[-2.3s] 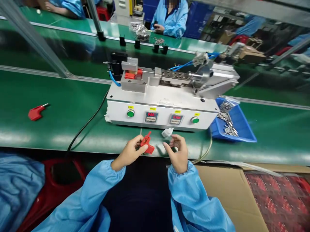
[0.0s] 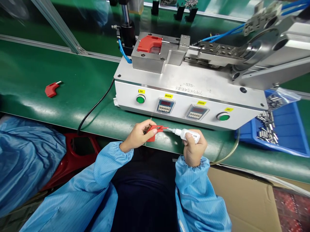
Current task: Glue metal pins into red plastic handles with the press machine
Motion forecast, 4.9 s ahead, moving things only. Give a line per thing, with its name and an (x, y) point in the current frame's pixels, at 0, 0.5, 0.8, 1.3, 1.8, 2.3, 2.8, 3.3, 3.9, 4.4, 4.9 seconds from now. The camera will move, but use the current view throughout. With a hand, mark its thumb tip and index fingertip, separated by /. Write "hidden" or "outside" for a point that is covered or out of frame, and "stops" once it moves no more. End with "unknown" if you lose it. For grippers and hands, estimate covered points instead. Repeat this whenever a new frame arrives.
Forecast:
red plastic handle: (154, 131) (154, 131) (155, 131) (157, 137) (157, 137) (157, 134) (157, 132) (155, 132) (157, 128) stops
small metal pin: hidden hidden hidden hidden (290, 128) outside (182, 22) (174, 39) (180, 39) hidden hidden
left hand: (158, 128)/(156, 130) (158, 128)/(156, 130) (158, 128)/(156, 129) (160, 134)/(156, 132) (159, 134)/(156, 133) (162, 131)/(160, 132) (161, 129)/(161, 130) (160, 129)/(160, 131) (160, 124)/(161, 125) (161, 132)/(162, 125) (160, 133)/(162, 128)
right hand: (186, 130)/(185, 134) (188, 130)/(186, 133) (189, 133)/(185, 130) (176, 141)/(180, 135) (281, 130)/(277, 130) outside (190, 18)/(185, 20) (179, 43)/(170, 45) (185, 46)/(177, 42) (219, 72)/(209, 73) (277, 124)/(271, 123)

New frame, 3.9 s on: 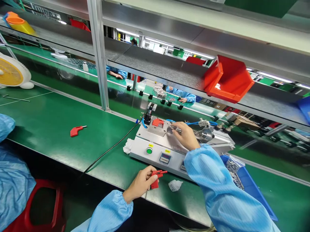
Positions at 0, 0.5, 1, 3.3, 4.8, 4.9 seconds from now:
red plastic handle: (157, 122) (157, 122) (157, 122) (157, 122) (166, 128) (156, 149)
left hand: (158, 174)/(157, 175) (157, 183)/(158, 175) (156, 183)/(158, 178) (156, 184)/(158, 179) (158, 128)/(158, 128) (148, 146)/(148, 147)
right hand: (173, 130)/(169, 126) (189, 146)/(185, 145) (222, 179)/(221, 179) unknown

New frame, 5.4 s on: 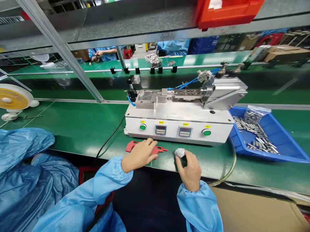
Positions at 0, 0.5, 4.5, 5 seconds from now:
red plastic handle: (156, 150) (150, 103) hidden hidden
white glue bottle: (180, 153) (183, 153) (179, 162) (179, 162)
left hand: (153, 152)/(155, 145) (147, 108)/(149, 103) unknown
right hand: (178, 155)/(178, 150) (180, 155)/(182, 149) outside outside

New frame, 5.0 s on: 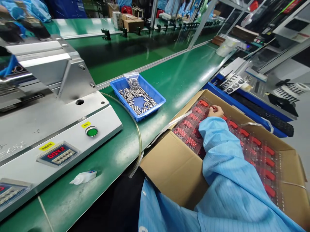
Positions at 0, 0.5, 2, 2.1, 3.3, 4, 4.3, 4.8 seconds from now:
red plastic handle: (215, 110) (185, 108) (13, 222) (18, 225) (9, 222) (23, 213) (25, 211) (26, 210)
white glue bottle: (84, 177) (84, 177) (65, 174) (68, 172) (69, 163) (73, 166) (72, 166) (70, 168)
right hand: (210, 106)/(211, 107) (192, 100)/(193, 106) (47, 189)/(62, 175) (51, 184)/(66, 173) (55, 170)/(67, 164) (56, 176)/(69, 163) (55, 174)/(69, 164) (51, 178)/(68, 167)

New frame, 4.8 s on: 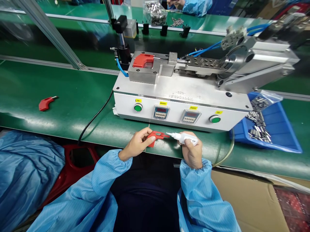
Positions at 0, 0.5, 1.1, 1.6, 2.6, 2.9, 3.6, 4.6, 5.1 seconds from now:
left hand: (157, 135)/(153, 138) (157, 135)/(153, 138) (157, 135)/(153, 138) (153, 131)/(152, 132) (152, 131)/(150, 133) (152, 132)/(150, 134) (154, 133)/(152, 135) (154, 132)/(151, 134) (154, 131)/(154, 133)
right hand: (184, 137)/(180, 135) (182, 136)/(179, 135) (180, 136)/(178, 134) (184, 136)/(179, 134) (184, 135)/(181, 136) (184, 135)/(182, 136) (181, 135)/(180, 137) (184, 135)/(182, 136) (177, 141)/(179, 136)

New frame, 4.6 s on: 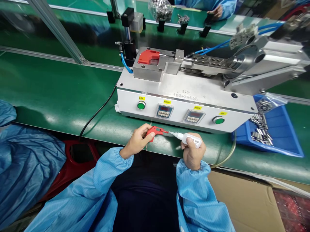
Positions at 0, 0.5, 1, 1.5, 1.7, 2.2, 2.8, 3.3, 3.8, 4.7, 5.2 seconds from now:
white glue bottle: (189, 139) (182, 141) stops
small metal pin: hidden hidden hidden hidden hidden (307, 115) (169, 40) (170, 49) (168, 49) hidden hidden
right hand: (187, 135)/(185, 136) (179, 141)/(181, 136) (230, 149)/(227, 140) unknown

